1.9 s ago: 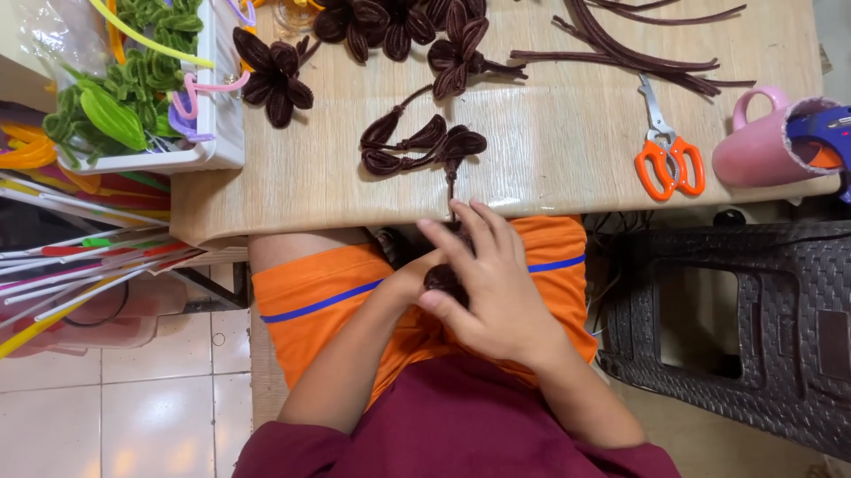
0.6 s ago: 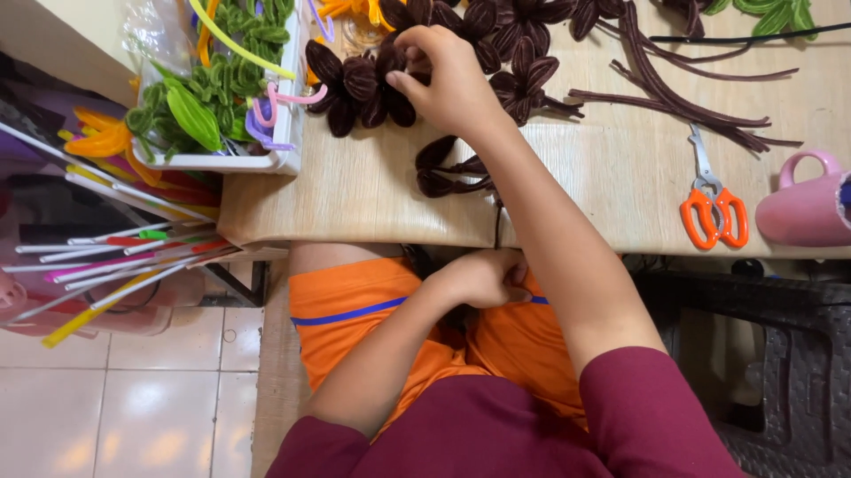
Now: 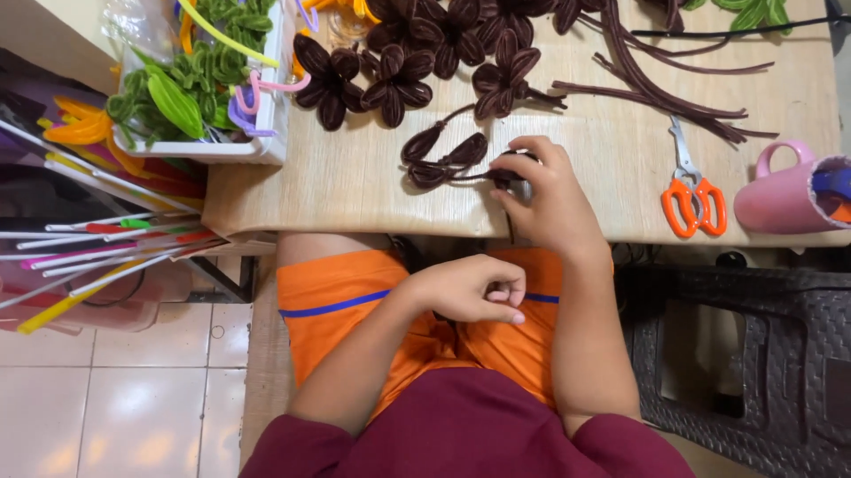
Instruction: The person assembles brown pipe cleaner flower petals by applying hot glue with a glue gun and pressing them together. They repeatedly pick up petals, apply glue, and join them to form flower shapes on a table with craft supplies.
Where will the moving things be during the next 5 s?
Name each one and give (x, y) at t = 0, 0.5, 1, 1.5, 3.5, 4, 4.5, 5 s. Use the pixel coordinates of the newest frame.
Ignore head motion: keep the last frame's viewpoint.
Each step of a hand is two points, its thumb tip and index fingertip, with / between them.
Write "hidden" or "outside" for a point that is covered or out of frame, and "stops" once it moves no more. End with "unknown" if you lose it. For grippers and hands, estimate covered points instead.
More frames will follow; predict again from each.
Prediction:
brown pipe cleaner petal: (427, 174) (427, 176) (437, 173) (462, 178) (466, 194) (433, 167) (445, 173) (448, 170)
brown pipe cleaner petal: (515, 165) (519, 172) (539, 164) stops
blue hot glue gun: (834, 182) (834, 182) (834, 182) (834, 182) (834, 182) (822, 217) (811, 252) (554, 205)
left hand: (515, 314)/(507, 305) (435, 188)/(433, 161) (430, 174)/(436, 147) (464, 178)/(449, 158) (466, 217)/(469, 214) (423, 178)/(433, 173) (436, 175)/(442, 180) (445, 179)/(446, 177)
right hand: (493, 201)/(489, 174) (516, 179)/(529, 146) (552, 166)/(546, 151) (471, 212)/(469, 208) (694, 180)/(704, 182) unknown

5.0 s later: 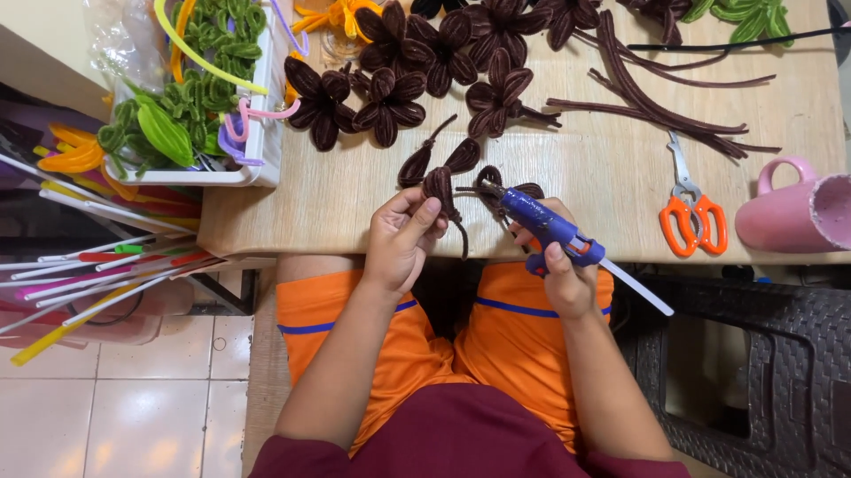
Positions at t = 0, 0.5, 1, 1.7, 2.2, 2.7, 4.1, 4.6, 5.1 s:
blue hot glue gun: (545, 228) (533, 228) (532, 229) (531, 230) (529, 233) (527, 236) (792, 243) (817, 229) (847, 213)
right hand: (551, 244)/(519, 231) (544, 240)/(507, 247) (541, 239)/(509, 252) (541, 235)/(514, 256) (540, 240)/(514, 259) (536, 244)/(510, 263) (784, 269)/(725, 244) unknown

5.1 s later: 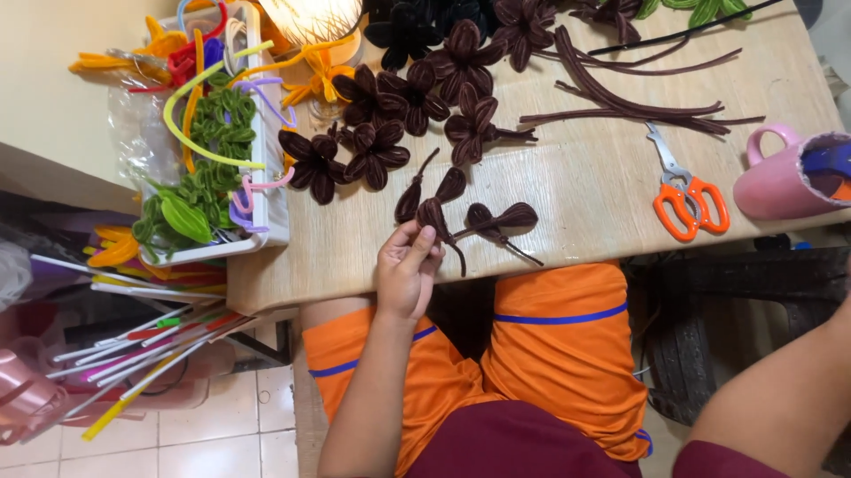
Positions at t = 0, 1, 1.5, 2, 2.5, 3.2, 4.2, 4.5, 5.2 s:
brown pipe cleaner petal: (519, 215) (522, 196) (532, 198) (521, 202) (501, 220) (486, 218) (476, 214) (476, 212) (484, 207)
left hand: (428, 228)/(431, 223) (432, 226)/(435, 221) (437, 228)/(438, 221) (441, 229)/(442, 224) (444, 231)/(444, 227) (449, 232)/(450, 228) (450, 228)/(448, 221) (450, 229)/(446, 222) (461, 231)/(458, 232)
right hand: (798, 211)/(786, 209) (523, 202)/(526, 176) (534, 196)/(542, 178) (507, 230)/(521, 185) (498, 249)/(501, 199) (492, 239)/(496, 208) (474, 238)/(476, 230) (472, 239)/(473, 234) (480, 232)/(478, 228)

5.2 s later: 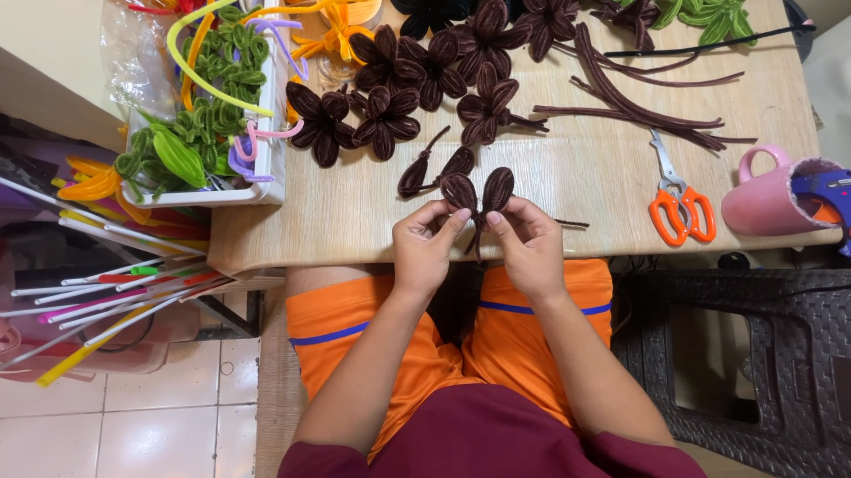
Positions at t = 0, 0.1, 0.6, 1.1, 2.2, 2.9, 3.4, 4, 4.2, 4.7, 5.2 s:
brown pipe cleaner petal: (459, 193) (459, 192) (461, 195) (464, 194) (463, 196) (466, 197) (465, 196) (469, 203) (472, 208) (467, 203) (466, 200)
brown pipe cleaner petal: (497, 189) (495, 188) (491, 190) (494, 191) (496, 194) (496, 193) (495, 194) (499, 202) (497, 211) (495, 202) (498, 195)
left hand: (473, 209)/(470, 210) (472, 209)/(469, 210) (472, 213)/(473, 211) (473, 212)/(473, 209) (480, 216)/(475, 217) (480, 216)/(474, 213) (482, 220)/(478, 216) (486, 223)/(486, 220) (492, 229)/(492, 225) (486, 224)/(484, 225) (487, 222)/(476, 216)
right hand: (491, 214)/(489, 209) (489, 214)/(488, 207) (486, 215)/(484, 212) (489, 215)/(487, 214) (483, 220)/(480, 217) (487, 221)/(487, 221) (487, 215)/(486, 214) (505, 203)/(521, 169) (521, 197)/(498, 186) (513, 210)/(509, 186) (497, 216)/(491, 212)

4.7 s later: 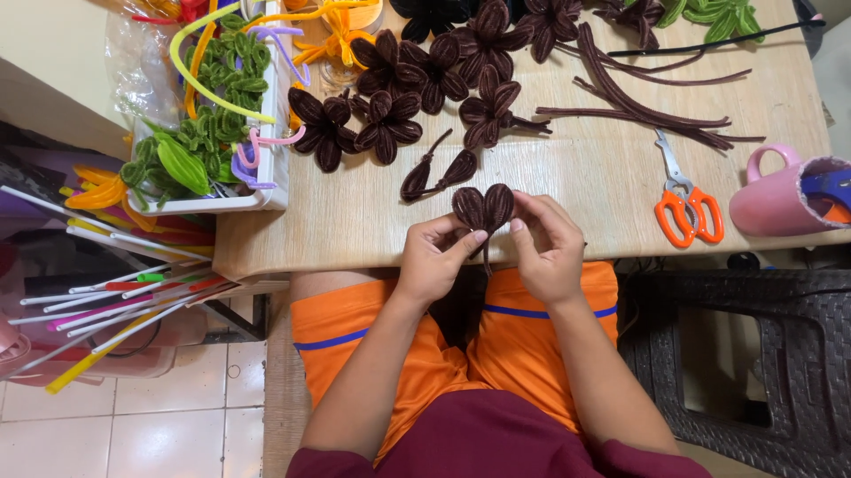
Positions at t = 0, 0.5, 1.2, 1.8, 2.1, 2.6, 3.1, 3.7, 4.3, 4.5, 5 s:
left hand: (488, 228)/(486, 229) (490, 227)/(479, 220) (487, 224)/(478, 218) (481, 226)/(474, 222) (482, 229)/(473, 225) (481, 225)/(470, 224) (481, 226)/(471, 226) (486, 231)/(474, 228) (488, 226)/(483, 219) (487, 226)/(481, 220) (492, 231)/(482, 229)
right hand: (515, 214)/(511, 190) (499, 220)/(493, 216) (499, 218)/(494, 217) (488, 221)/(485, 225) (488, 223)/(488, 230) (482, 232)/(486, 231) (486, 228)/(485, 231) (482, 231)/(483, 230) (485, 225)/(485, 229) (486, 224)/(484, 228) (492, 228)/(488, 230)

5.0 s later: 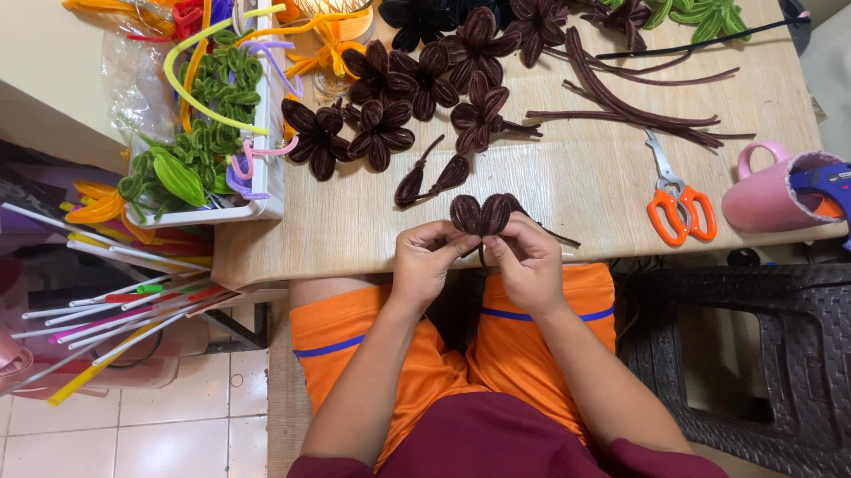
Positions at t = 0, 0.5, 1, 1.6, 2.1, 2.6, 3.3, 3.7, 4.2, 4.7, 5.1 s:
right hand: (486, 233)/(482, 236) (481, 231)/(476, 235) (481, 232)/(479, 236) (486, 232)/(484, 226) (480, 234)/(485, 239) (488, 233)/(497, 244) stops

